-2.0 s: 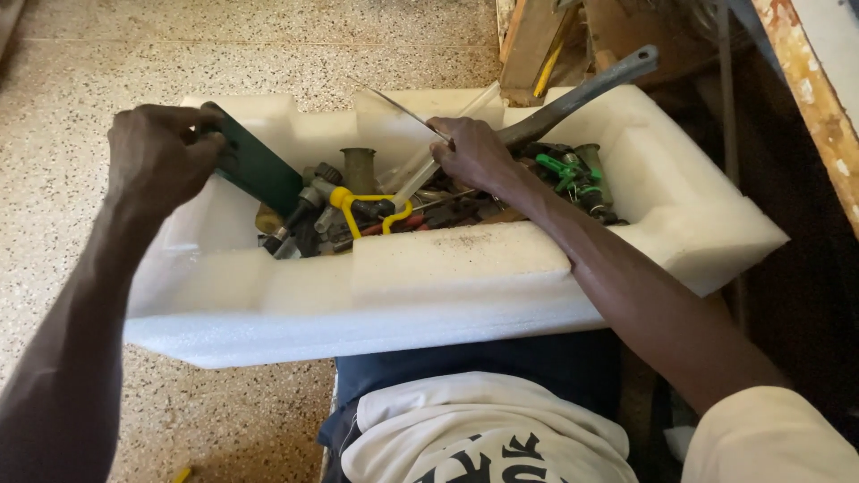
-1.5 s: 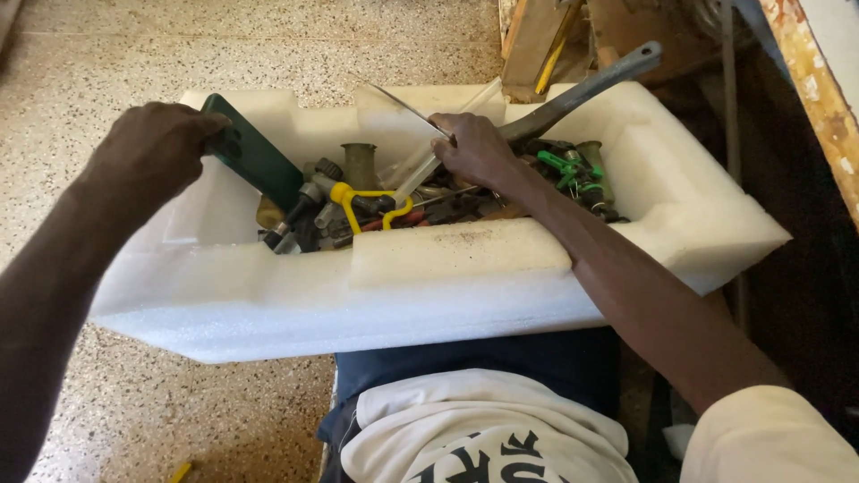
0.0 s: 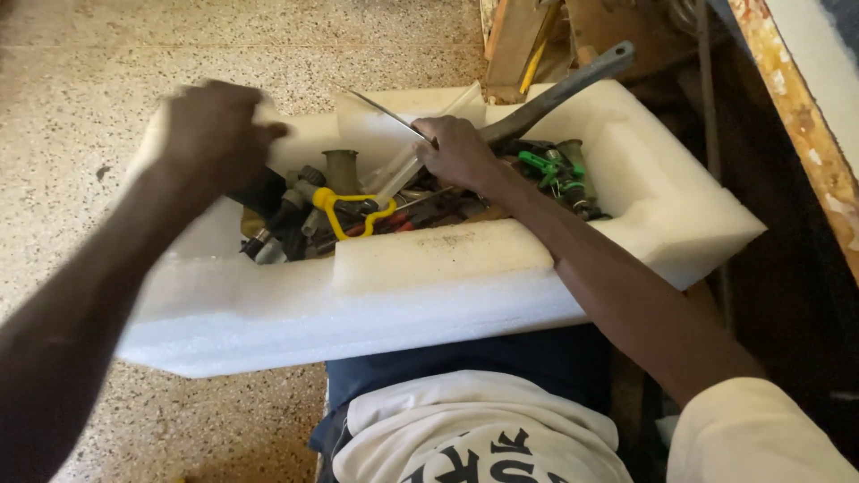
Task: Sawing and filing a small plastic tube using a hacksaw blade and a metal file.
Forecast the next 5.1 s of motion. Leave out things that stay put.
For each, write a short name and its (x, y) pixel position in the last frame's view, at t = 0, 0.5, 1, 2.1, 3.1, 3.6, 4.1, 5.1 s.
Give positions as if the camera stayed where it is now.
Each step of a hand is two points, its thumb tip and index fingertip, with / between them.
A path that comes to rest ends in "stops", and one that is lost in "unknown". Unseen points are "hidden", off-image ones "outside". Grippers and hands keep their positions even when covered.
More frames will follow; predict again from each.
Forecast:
dark green smartphone: (258, 188) (196, 195) stops
thin metal hacksaw blade: (407, 123) (418, 107) (461, 87) (456, 97) (361, 195) (318, 304) (398, 223) (419, 118)
translucent plastic tube: (408, 158) (468, 104) (426, 134) (432, 127) (421, 107) (421, 123) (431, 101) (438, 109)
left hand: (291, 141)/(265, 127) (428, 168)/(422, 154) (399, 151)/(387, 135) (412, 149)/(398, 140) (412, 154)/(403, 155) (417, 189)/(406, 165) (423, 140)/(415, 118) (419, 141)/(416, 137)
right hand: (413, 145)/(412, 125) (420, 123)/(425, 115) (448, 102)/(455, 96) (453, 108)/(466, 95) (434, 236)/(455, 255) (425, 319)/(460, 336) (431, 241)/(438, 265) (479, 148)/(456, 126)

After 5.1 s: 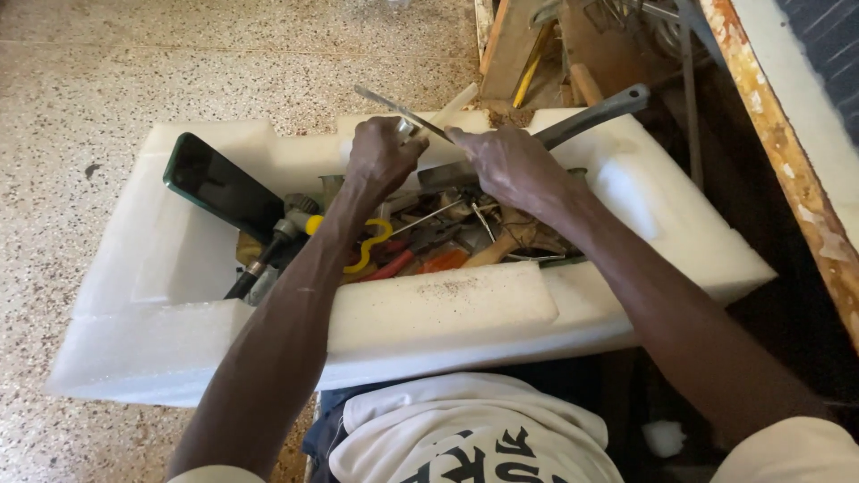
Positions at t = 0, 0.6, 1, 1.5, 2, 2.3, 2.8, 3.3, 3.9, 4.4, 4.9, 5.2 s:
thin metal hacksaw blade: (423, 123) (422, 117) (417, 116) (407, 108) (410, 100) (428, 119) (405, 99) (413, 102) (432, 117) (428, 117) (421, 113) (435, 113)
translucent plastic tube: (440, 115) (443, 118) (442, 117) (447, 114) (439, 121) (441, 118) (423, 130) (440, 125) (451, 113) (442, 113) (447, 119) (447, 125)
left hand: (421, 145)/(418, 142) (426, 145)/(420, 141) (431, 141)/(424, 135) (431, 143)/(418, 149) (419, 153)/(414, 143) (423, 142)/(416, 143) (413, 156)/(412, 145) (415, 156)/(416, 149) (417, 157)/(419, 143) (423, 134)/(420, 139) (429, 148)/(426, 140) (427, 164)/(427, 139)
right hand: (480, 154)/(458, 132) (468, 142)/(454, 139) (479, 153)/(450, 130) (456, 151)/(445, 150) (448, 140)/(447, 148) (480, 153)/(459, 138) (440, 152)/(442, 148) (455, 146)/(438, 145) (482, 162)/(452, 146) (479, 152)/(462, 137) (455, 156)/(456, 157) (465, 151)/(458, 145)

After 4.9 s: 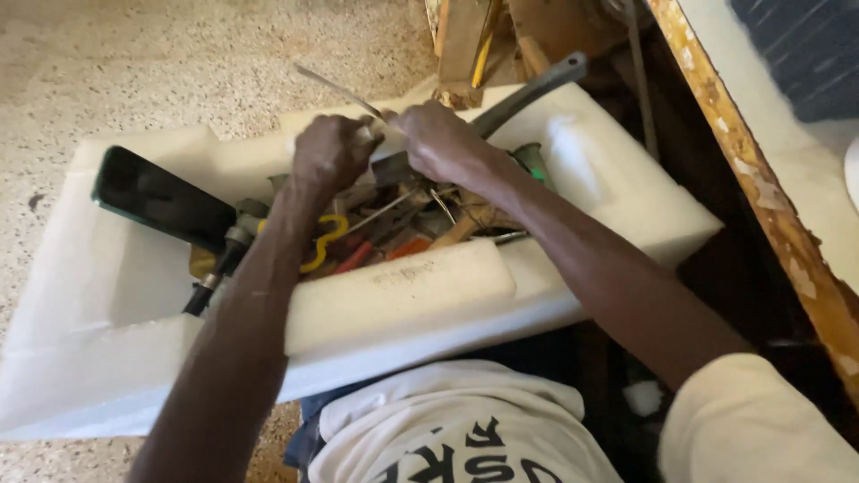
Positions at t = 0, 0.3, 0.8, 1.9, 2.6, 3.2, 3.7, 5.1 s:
translucent plastic tube: (395, 110) (396, 116) (403, 105) (394, 100) (392, 106) (375, 108) (373, 111) (367, 108)
left hand: (380, 142)/(376, 133) (381, 158)/(378, 132) (388, 139)/(382, 137) (373, 138)/(367, 140) (374, 136)/(371, 139) (358, 139)/(354, 145) (355, 135)/(352, 151) (348, 139)/(342, 141)
right hand: (406, 146)/(408, 148) (415, 141)/(408, 135) (433, 142)/(406, 127) (435, 137)/(415, 131) (413, 138)/(411, 142) (417, 151)/(398, 146) (397, 148)/(392, 154) (404, 139)/(396, 134)

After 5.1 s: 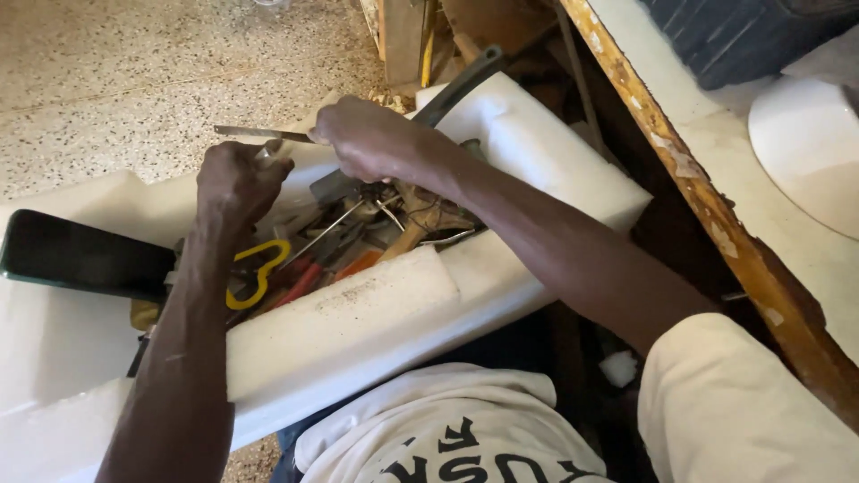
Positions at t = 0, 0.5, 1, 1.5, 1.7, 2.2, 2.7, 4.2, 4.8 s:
thin metal hacksaw blade: (289, 136) (262, 119) (311, 126) (319, 183) (351, 195) (351, 195) (351, 195) (372, 137) (305, 117)
translucent plastic tube: (298, 126) (311, 124) (259, 113) (233, 88) (308, 111) (293, 134) (287, 121) (235, 99) (265, 116)
left hand: (283, 160)/(278, 163) (290, 166)/(285, 148) (252, 153)/(243, 128) (232, 134)/(228, 120) (285, 150)/(289, 117) (290, 155)/(288, 124) (301, 128)/(278, 115) (188, 117)/(217, 134) (280, 130)/(265, 116)
right hand: (339, 153)/(331, 150) (314, 156)/(303, 160) (365, 155)/(342, 123) (397, 204)/(400, 206) (351, 137)/(344, 105) (313, 139)/(327, 128) (310, 133)/(321, 119) (418, 164)/(403, 160) (357, 151)/(340, 131)

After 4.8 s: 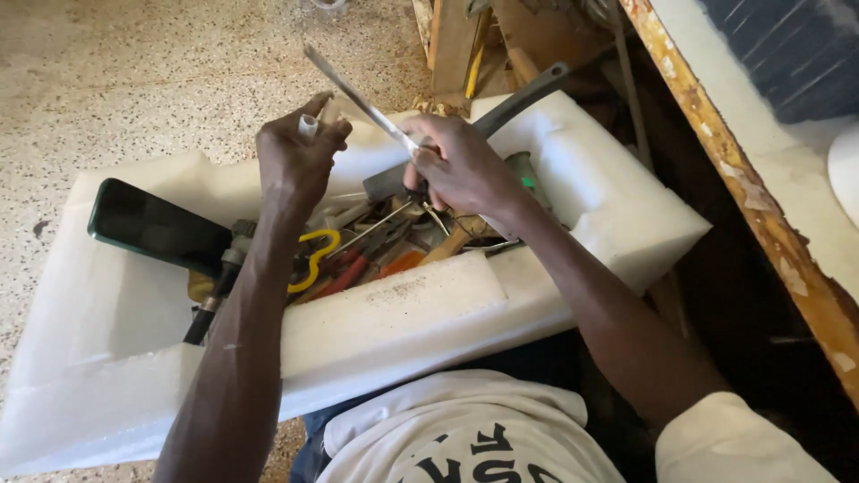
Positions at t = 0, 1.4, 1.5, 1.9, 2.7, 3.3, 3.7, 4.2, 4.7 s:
thin metal hacksaw blade: (376, 115) (345, 108) (342, 103) (329, 82) (312, 79) (323, 93) (319, 70) (309, 91) (418, 222)
translucent plastic tube: (330, 111) (346, 122) (345, 123) (336, 120) (321, 115) (322, 124) (325, 114) (286, 101) (262, 79)
left hand: (342, 125)/(329, 111) (366, 134)/(353, 114) (366, 132)/(352, 112) (357, 131)/(347, 109) (334, 116)/(332, 131) (338, 122)/(335, 124) (345, 115)/(346, 130) (286, 111)/(301, 111) (234, 90)/(223, 77)
right hand: (417, 152)/(401, 132) (398, 159)/(371, 129) (402, 157)/(369, 129) (377, 125)/(350, 107) (358, 119)/(336, 91) (360, 126)/(336, 112) (360, 117)/(342, 96) (364, 129)/(338, 110) (460, 231)/(448, 216)

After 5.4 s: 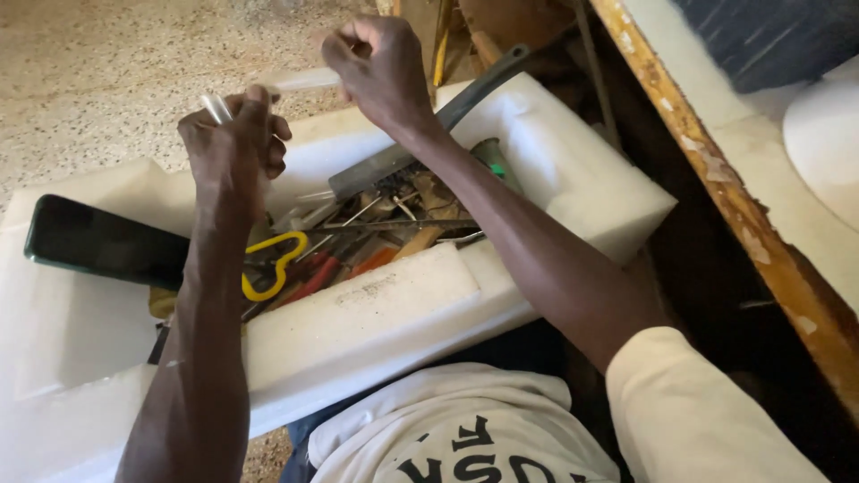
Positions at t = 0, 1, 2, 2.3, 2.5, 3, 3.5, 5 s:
translucent plastic tube: (295, 83) (296, 72) (330, 89) (233, 107) (237, 111) (302, 88) (309, 89) (330, 99)
left hand: (262, 96)/(282, 105) (257, 98)/(277, 100) (302, 114)/(303, 148) (186, 77)/(193, 95) (188, 76)/(213, 104) (270, 103)/(280, 122) (274, 103)/(284, 126) (300, 125)/(307, 145)
right hand: (328, 42)/(338, 67) (321, 42)/(331, 51) (360, 38)/(353, 48) (278, 127)/(274, 180) (278, 119)/(270, 170) (348, 67)/(345, 85) (347, 62)/(345, 78) (360, 58)/(356, 69)

